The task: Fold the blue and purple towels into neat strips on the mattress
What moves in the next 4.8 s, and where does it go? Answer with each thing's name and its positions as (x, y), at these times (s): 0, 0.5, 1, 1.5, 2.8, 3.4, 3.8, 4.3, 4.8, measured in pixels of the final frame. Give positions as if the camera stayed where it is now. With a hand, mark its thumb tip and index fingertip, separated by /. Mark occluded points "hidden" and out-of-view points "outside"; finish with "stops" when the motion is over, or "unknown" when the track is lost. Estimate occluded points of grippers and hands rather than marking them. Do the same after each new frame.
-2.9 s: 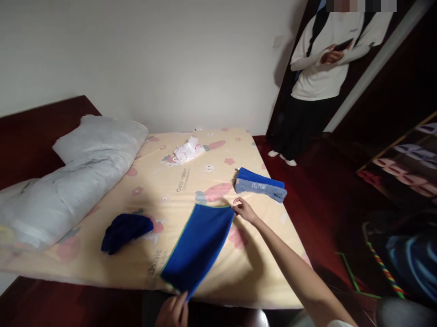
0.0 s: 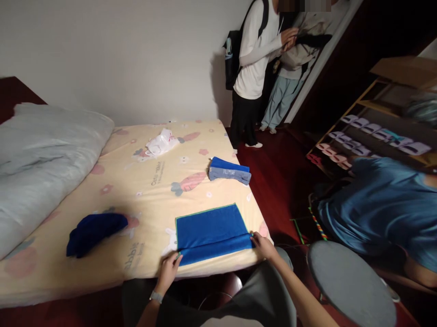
blue towel with green trim: (212, 233) (212, 236) (211, 235) (210, 230) (211, 226) (209, 224) (209, 219) (209, 214) (208, 214)
left hand: (182, 255)/(182, 257) (180, 262)/(177, 266) (179, 267)/(183, 259) (176, 247)/(178, 248) (177, 238)/(178, 234) (178, 241)/(182, 231) (178, 223)/(179, 222) (183, 214)/(179, 222) (180, 215)/(178, 219)
right hand: (251, 237)/(250, 238) (250, 237)/(251, 239) (254, 248)/(247, 238) (249, 228)/(245, 231) (247, 227)/(244, 227) (246, 233)/(240, 223) (241, 215)/(239, 212) (236, 209)/(238, 209) (238, 210)/(238, 211)

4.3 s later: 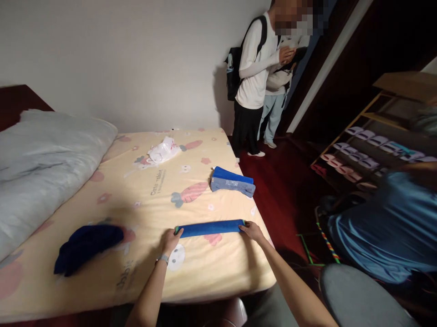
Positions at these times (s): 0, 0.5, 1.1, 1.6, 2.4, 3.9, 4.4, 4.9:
blue towel with green trim: (210, 228) (209, 229) (210, 232) (211, 222) (214, 228) (232, 188) (232, 194) (232, 194)
left hand: (183, 229)/(178, 238) (180, 230)/(177, 234) (175, 235)/(176, 230) (190, 241)/(193, 236) (211, 254)/(210, 247) unknown
right hand: (240, 225)/(242, 225) (243, 228)/(243, 228) (241, 227)/(245, 230) (232, 208)/(229, 201) (219, 220)/(216, 207) (267, 188)/(268, 189) (288, 254)/(286, 254) (294, 268)/(290, 271)

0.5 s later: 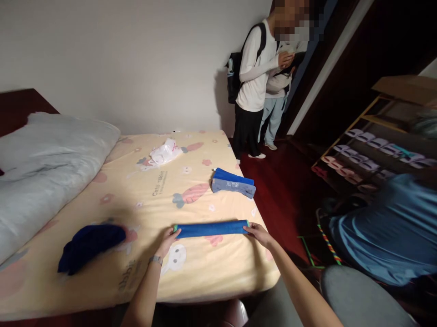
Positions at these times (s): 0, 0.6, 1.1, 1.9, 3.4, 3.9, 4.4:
blue towel with green trim: (210, 229) (211, 232) (212, 222) (215, 227) (233, 189) (233, 195) (233, 195)
left hand: (181, 229)/(179, 233) (177, 234)/(178, 229) (191, 240)/(194, 235) (212, 253)/(211, 246) unknown
right hand: (243, 227)/(243, 228) (242, 226)/(245, 229) (233, 206)/(230, 200) (220, 218)/(217, 205) (267, 188)/(268, 189) (288, 254)/(287, 254) (294, 268)/(291, 271)

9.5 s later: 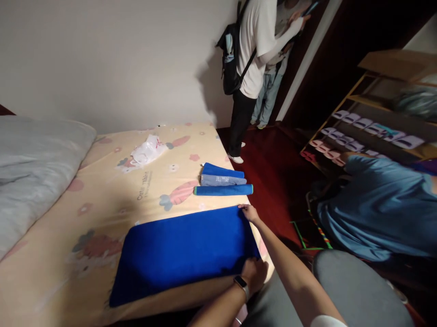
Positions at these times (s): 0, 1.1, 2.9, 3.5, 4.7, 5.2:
large royal blue towel: (188, 253) (156, 267) (190, 315) (200, 249) (199, 243) (199, 242)
right hand: (244, 210)/(238, 208) (129, 232)/(128, 233) (240, 275)/(244, 268) (212, 203)/(215, 205) (234, 271)/(230, 269) (233, 256)/(231, 257)

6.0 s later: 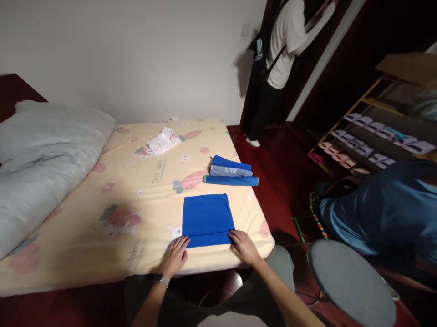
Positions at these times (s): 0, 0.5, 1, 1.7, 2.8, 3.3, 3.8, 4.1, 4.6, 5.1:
large royal blue towel: (208, 221) (208, 217) (208, 219) (207, 219) (208, 223) (208, 220) (210, 229) (210, 230) (209, 226) (210, 219)
left hand: (184, 252)/(191, 240) (183, 237)/(184, 234) (183, 235)/(183, 232) (183, 239)/(187, 231) (180, 233)/(182, 229) (184, 235)/(187, 226) (185, 230)/(185, 234) (183, 231)/(183, 228) (186, 231)/(187, 222) (193, 230)/(191, 221)
right hand: (235, 246)/(228, 236) (236, 229)/(233, 226) (235, 226)/(233, 224) (235, 234)/(229, 226) (237, 227)/(235, 222) (235, 231)/(230, 222) (236, 225)/(233, 225) (238, 229)/(235, 223) (235, 229)/(231, 220) (234, 210)/(233, 211)

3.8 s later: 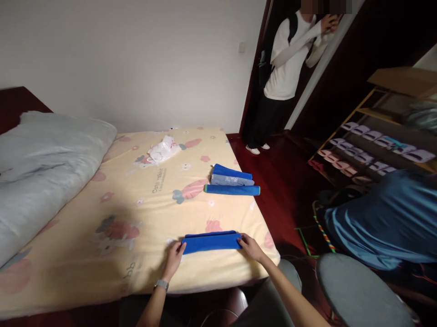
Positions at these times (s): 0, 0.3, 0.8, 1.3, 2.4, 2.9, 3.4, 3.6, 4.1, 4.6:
large royal blue towel: (212, 242) (212, 243) (211, 238) (212, 231) (216, 238) (220, 254) (222, 241) (225, 218) (232, 187) (227, 187)
left hand: (185, 243)/(185, 247) (183, 244)/(183, 241) (186, 243)/(188, 234) (193, 243)/(191, 232) (210, 254)/(204, 240) (202, 256)/(199, 244) unknown
right hand: (238, 237)/(236, 237) (240, 242)/(238, 235) (237, 242)/(233, 232) (237, 221)/(236, 222) (219, 246)/(217, 220) (221, 264)/(215, 245) (224, 235)/(221, 226) (242, 203)/(241, 199) (250, 186)/(254, 186) (238, 191)/(235, 170)

